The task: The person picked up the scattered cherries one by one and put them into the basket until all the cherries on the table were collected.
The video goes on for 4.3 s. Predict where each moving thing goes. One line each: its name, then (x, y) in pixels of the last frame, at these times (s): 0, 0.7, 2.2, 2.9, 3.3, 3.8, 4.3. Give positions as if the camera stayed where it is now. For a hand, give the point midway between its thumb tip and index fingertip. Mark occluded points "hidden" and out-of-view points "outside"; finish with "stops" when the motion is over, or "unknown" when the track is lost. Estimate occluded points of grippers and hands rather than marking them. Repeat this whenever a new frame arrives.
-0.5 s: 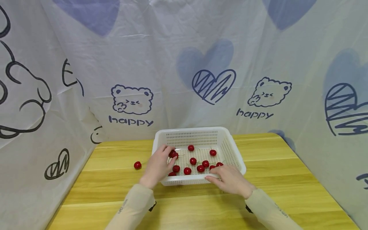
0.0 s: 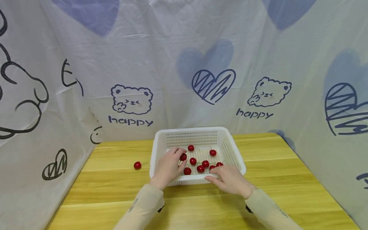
left hand: (185, 154) (186, 155) (190, 151) (181, 147) (173, 144) (159, 141) (144, 143)

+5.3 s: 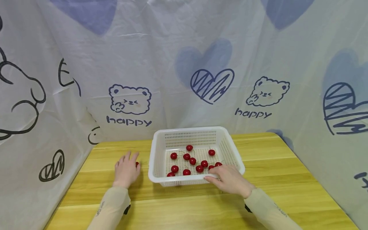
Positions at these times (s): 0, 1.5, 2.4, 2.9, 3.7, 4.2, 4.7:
red cherry: (136, 165) (136, 166) (135, 165) (136, 163) (136, 159) (143, 150) (153, 153)
left hand: (141, 156) (142, 166) (142, 168) (141, 167) (140, 156) (146, 148) (158, 149)

